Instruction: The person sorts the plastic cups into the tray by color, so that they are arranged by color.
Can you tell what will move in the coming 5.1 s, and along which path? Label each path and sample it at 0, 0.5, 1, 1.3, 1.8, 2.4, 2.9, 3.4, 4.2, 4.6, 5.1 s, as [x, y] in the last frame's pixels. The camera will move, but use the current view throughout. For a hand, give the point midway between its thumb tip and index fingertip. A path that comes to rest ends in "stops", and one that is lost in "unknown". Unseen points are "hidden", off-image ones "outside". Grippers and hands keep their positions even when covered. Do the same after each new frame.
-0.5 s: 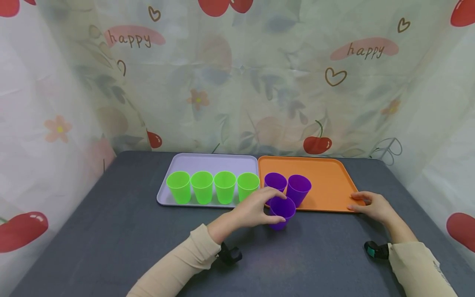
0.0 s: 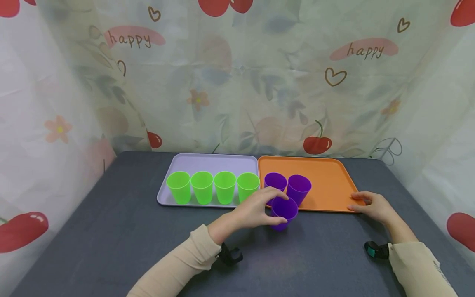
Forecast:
purple plastic cup: [283, 214] [284, 214] [286, 213] [288, 212] [290, 211] [298, 209] [305, 205] [315, 200] [327, 196] stops
left hand: [285, 208] [285, 209] [288, 208] [289, 208] [292, 207] [299, 204] [307, 201] [316, 196] [328, 192] stops

